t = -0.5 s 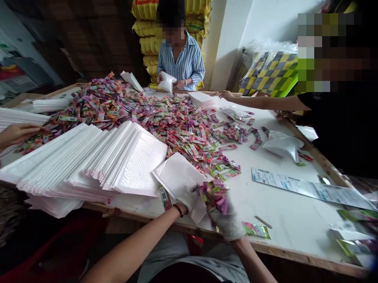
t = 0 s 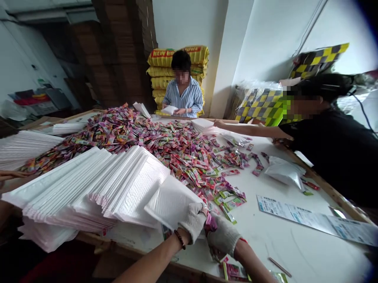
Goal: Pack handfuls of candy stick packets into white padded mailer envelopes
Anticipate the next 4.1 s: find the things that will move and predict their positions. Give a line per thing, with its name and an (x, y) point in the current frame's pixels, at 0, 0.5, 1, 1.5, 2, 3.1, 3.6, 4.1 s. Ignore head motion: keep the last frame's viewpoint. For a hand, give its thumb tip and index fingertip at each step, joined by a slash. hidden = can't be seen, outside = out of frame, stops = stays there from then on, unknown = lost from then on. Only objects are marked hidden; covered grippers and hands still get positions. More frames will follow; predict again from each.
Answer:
white padded mailer envelope: hidden (179, 198) (175, 202) (186, 193) (215, 172) hidden hidden (209, 215)
handful of candy stick packets: (214, 225) (209, 223) (212, 227) (224, 195) hidden hidden hidden hidden

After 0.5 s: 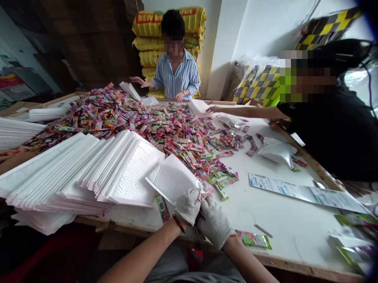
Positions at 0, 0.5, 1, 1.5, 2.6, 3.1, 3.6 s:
white padded mailer envelope: (173, 181) (169, 184) (179, 176) (208, 154) hidden hidden (202, 194)
handful of candy stick packets: (203, 201) (205, 205) (217, 176) hidden hidden hidden hidden
left hand: (200, 197)/(201, 199) (198, 189)/(200, 193) (210, 166)/(205, 171) (196, 137)/(195, 139) unknown
right hand: (199, 212)/(197, 197) (218, 195)/(214, 196) (220, 175)/(223, 177) (231, 134)/(236, 141) unknown

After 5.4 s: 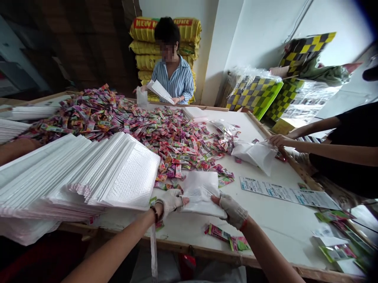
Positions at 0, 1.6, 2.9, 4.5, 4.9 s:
handful of candy stick packets: hidden (183, 193) (191, 188) (179, 193) (168, 197)
handful of pink and green candy packets: hidden (229, 196) (216, 172) (210, 187) (210, 184)
white adhesive liner strip: (154, 250) (156, 271) stops
left hand: (185, 194)/(181, 197) (180, 199)/(179, 195) (184, 187)/(192, 182) (174, 203)/(177, 194) (166, 201)/(167, 199)
right hand: (212, 194)/(214, 199) (233, 207)/(229, 194) (216, 173)/(217, 173) (211, 191)/(212, 186) (211, 187)/(210, 183)

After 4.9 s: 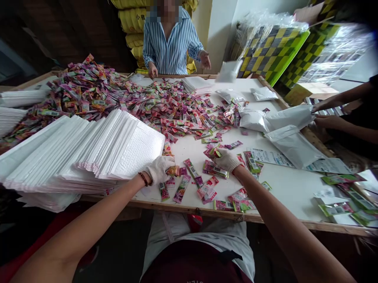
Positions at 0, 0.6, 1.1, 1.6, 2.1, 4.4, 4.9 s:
handful of candy stick packets: (173, 171) (188, 185) (172, 186) (193, 188) (196, 204) (220, 166) (204, 180)
handful of pink and green candy packets: (214, 157) (214, 190) (203, 185) (218, 158) (215, 160) hidden hidden
left hand: (172, 174)/(172, 172) (184, 189)/(182, 184) (172, 179)/(174, 181) (188, 189)/(191, 185) (189, 205)/(192, 198) (197, 178)/(197, 175) (200, 171)/(203, 171)
right hand: (215, 160)/(214, 156) (216, 193)/(212, 188) (207, 193)/(204, 190) (220, 165)/(219, 161) (219, 167)/(215, 156) (215, 174)/(222, 161) (208, 186)/(206, 176)

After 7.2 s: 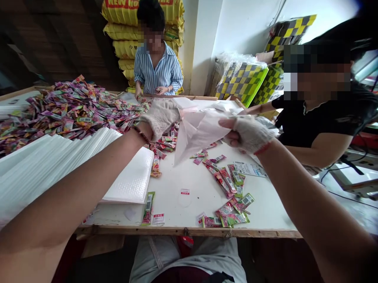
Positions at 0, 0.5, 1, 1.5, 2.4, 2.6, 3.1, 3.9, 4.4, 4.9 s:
white padded mailer envelope: (200, 128) (192, 182) (188, 186) (184, 185) (184, 174) (185, 173) (188, 161) (213, 108) hidden hidden
small bunch of red candy packets: hidden hidden hidden hidden hidden hidden hidden hidden (183, 171) (176, 160)
handful of candy stick packets: hidden hidden hidden hidden hidden hidden hidden (200, 177) (202, 186) (208, 176)
right hand: (216, 126)/(226, 132) (204, 201)/(200, 199) unknown

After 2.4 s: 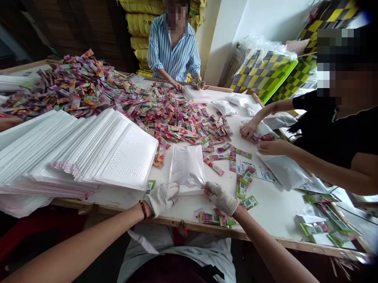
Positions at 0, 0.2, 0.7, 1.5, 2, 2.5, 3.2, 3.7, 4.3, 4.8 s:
white padded mailer envelope: (187, 167) (188, 166) (193, 154) (228, 99) hidden hidden hidden hidden hidden hidden
small bunch of red candy packets: hidden hidden hidden hidden (187, 164) (181, 152) (182, 165) (183, 169) (179, 163) (172, 167)
handful of candy stick packets: hidden hidden hidden (203, 172) (204, 182) (212, 173) (200, 143) (202, 143) (193, 151) (197, 179)
left hand: (179, 200)/(181, 192) (176, 179)/(173, 183) (178, 150)/(176, 157) (199, 177)/(195, 159) (186, 162)/(184, 164) (182, 150)/(182, 149) (179, 169)/(182, 162) (178, 165)/(184, 162) (174, 166)/(177, 161) (168, 172)/(168, 168)

